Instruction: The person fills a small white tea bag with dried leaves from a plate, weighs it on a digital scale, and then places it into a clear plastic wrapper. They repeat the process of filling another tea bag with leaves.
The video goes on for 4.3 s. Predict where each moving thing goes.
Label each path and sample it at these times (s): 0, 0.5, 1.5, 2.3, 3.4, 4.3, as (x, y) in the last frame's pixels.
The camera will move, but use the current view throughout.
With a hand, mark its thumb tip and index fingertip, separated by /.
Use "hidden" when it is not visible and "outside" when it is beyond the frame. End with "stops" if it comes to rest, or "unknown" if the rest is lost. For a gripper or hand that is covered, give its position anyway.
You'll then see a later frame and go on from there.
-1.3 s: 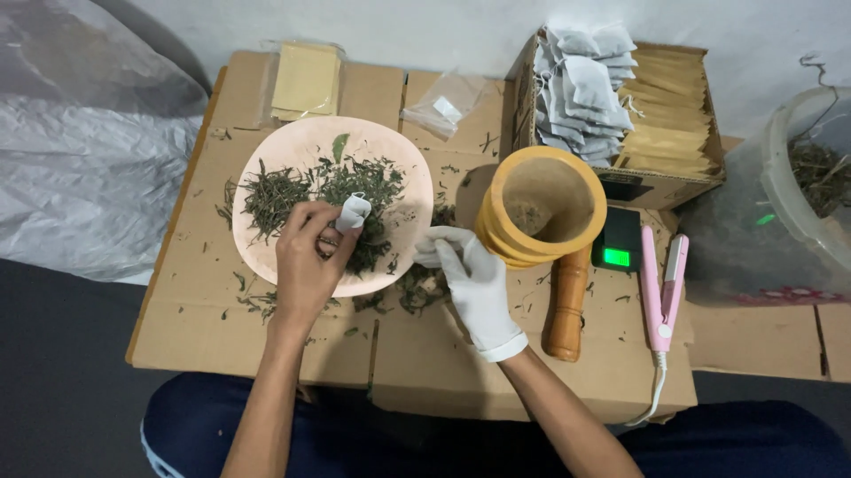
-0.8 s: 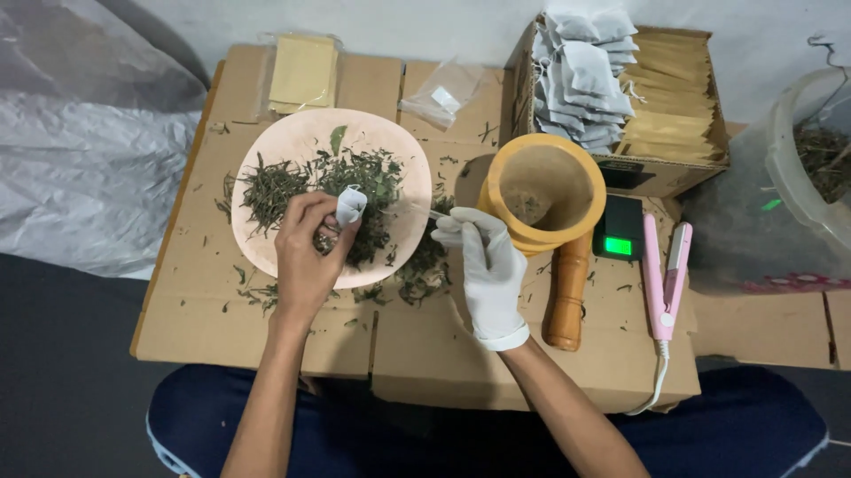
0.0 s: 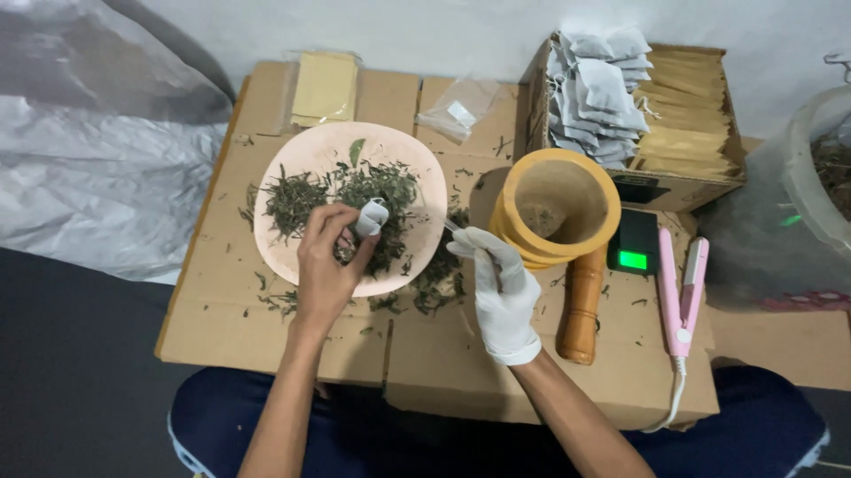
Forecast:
clear plastic spoon: (418, 211) (407, 206) (404, 206) (409, 230) hidden hidden
right hand: (480, 246)/(469, 230) (471, 250)/(459, 234) (465, 249)/(450, 237) (425, 257)/(430, 234) (392, 220)/(382, 211) (415, 212)/(417, 202)

